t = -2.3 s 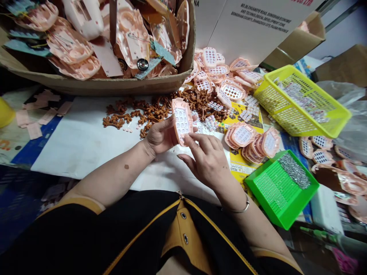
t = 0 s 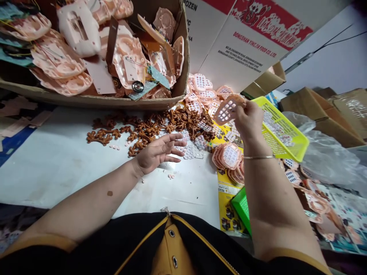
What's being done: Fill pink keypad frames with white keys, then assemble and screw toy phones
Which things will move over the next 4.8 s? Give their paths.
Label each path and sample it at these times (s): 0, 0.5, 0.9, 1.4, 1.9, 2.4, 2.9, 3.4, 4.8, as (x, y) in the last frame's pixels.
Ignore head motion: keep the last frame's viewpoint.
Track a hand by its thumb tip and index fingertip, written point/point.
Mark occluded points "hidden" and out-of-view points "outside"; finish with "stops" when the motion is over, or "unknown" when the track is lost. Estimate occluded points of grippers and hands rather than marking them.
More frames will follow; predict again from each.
pink keypad frame: (228, 110) (190, 144) (160, 117) (155, 119) (174, 146) (172, 143) (172, 142) (173, 144) (172, 139)
left hand: (175, 142)/(182, 138) (172, 131)/(186, 140) (138, 107)/(171, 114) (140, 111)/(165, 108) (168, 141)/(182, 140) (162, 135)/(179, 134) (165, 139)/(179, 137) stops
right hand: (234, 103)/(231, 108) (203, 138)/(201, 140) (184, 138)/(181, 130) (166, 160)/(167, 162) (180, 164)/(177, 160) (191, 155)/(190, 139) (205, 115)/(208, 116) (223, 122)/(221, 122) unknown

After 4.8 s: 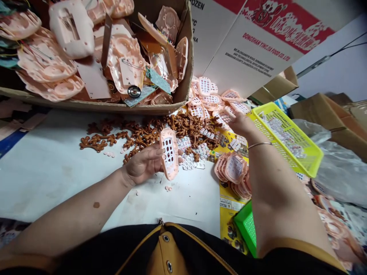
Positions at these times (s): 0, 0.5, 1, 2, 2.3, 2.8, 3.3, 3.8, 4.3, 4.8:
pink keypad frame: (169, 153) (169, 153) (170, 153) (173, 167) (169, 159) (172, 159) (172, 162) (206, 156) (239, 170) (239, 170)
pink keypad frame: (221, 131) (221, 131) (221, 131) (221, 131) (221, 131) (221, 131) (221, 131) (221, 131) (221, 131) (211, 141)
white key sheet: hidden hidden (239, 130) (190, 161) (190, 150) (189, 161) (172, 159) (206, 156) (239, 169) (239, 169)
left hand: (162, 151)/(177, 147) (163, 152)/(178, 146) (164, 151)/(180, 143) (163, 163)/(184, 154) (159, 153)/(182, 145) (165, 154)/(180, 153) (167, 157)/(180, 157) (170, 159)/(187, 154) (170, 156)/(184, 149) (164, 148)/(178, 143)

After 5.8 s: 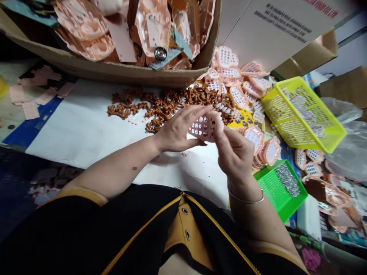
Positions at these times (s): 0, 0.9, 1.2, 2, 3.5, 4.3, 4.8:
pink keypad frame: (204, 127) (171, 86) (171, 87) (190, 117) (190, 119) (193, 124) (196, 131)
white key sheet: hidden hidden hidden hidden (232, 108) (216, 126) (200, 129)
left hand: (205, 146)/(213, 110) (166, 85)/(175, 78) (164, 82)/(170, 75) (188, 114)/(198, 114) (187, 115)/(201, 112) (190, 126)/(203, 118) (194, 136)/(208, 124)
right hand: (219, 132)/(205, 126) (184, 137)/(182, 140) (184, 134)/(178, 133) (208, 137)/(206, 140) (240, 110)/(240, 110) (222, 133)/(225, 128) (204, 135)/(203, 130)

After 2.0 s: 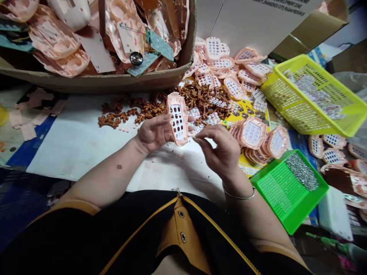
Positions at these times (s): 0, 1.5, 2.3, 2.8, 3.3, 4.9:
pink keypad frame: (178, 118) (178, 120) (181, 125) (186, 132) (184, 128) hidden
white key sheet: hidden (223, 102) (203, 125) (186, 131) (183, 125) hidden
left hand: (171, 116)/(185, 114) (169, 118)/(187, 111) (173, 128)/(189, 117) (178, 139)/(195, 124) (175, 131)/(190, 123) (179, 122)/(191, 117)
right hand: (197, 137)/(195, 140) (231, 104)/(232, 103) (210, 132)/(214, 125) (190, 136)/(191, 130) (172, 164)/(172, 129) unknown

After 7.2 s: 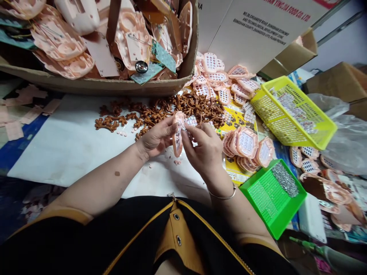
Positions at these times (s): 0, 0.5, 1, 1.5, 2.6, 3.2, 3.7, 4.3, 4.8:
pink keypad frame: (178, 134) (176, 132) (173, 132) (167, 124) (141, 100) (162, 118) (167, 121) (175, 130) (174, 129)
white key sheet: (183, 131) (176, 132) (173, 130) (167, 124) (141, 101) (162, 118) (166, 121) (174, 129) (174, 129)
small pink button strip: hidden hidden hidden hidden hidden hidden (185, 134) (178, 146) hidden
left hand: (179, 123)/(185, 120) (173, 112)/(186, 115) (166, 105)/(185, 115) (149, 96)/(176, 101) (109, 77)/(149, 79) (139, 91)/(165, 93) (152, 97)/(168, 97) (166, 106)/(183, 111) (162, 106)/(180, 108)
right hand: (184, 133)/(179, 129) (171, 151)/(171, 129) (174, 168)/(170, 134) (183, 159)/(185, 127) (172, 132)/(170, 127) (175, 143)/(172, 145) (186, 135)/(184, 131) (185, 150)/(177, 150) (176, 157)/(174, 148)

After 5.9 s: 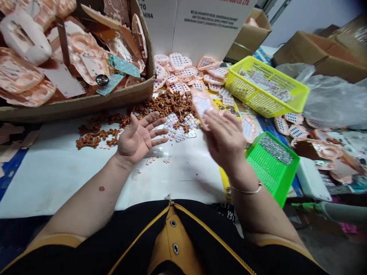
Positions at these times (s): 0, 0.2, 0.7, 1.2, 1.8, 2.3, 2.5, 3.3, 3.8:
pink keypad frame: (204, 108) (232, 142) (209, 155) (206, 158) stops
pink keypad frame: (198, 86) (198, 86) (198, 86) (196, 79) (193, 70) (172, 114) (165, 135) (157, 121) (131, 115)
white key sheet: (204, 107) (232, 140) (209, 154) (207, 157) stops
left hand: (134, 109)/(160, 116) (135, 109)/(158, 115) (135, 109)/(155, 116) (137, 114)/(155, 118) (139, 114)/(154, 118) (134, 109)/(158, 120) (146, 115)/(174, 132) (146, 119)/(152, 105) (122, 113)/(135, 96)
right hand: (205, 132)/(198, 118) (231, 158)/(227, 149) (205, 167)/(202, 157) (173, 81)/(178, 87) (200, 68)/(197, 61) (179, 113)/(177, 102) (169, 126)/(161, 126) (160, 121)/(164, 123) (151, 161)/(144, 160)

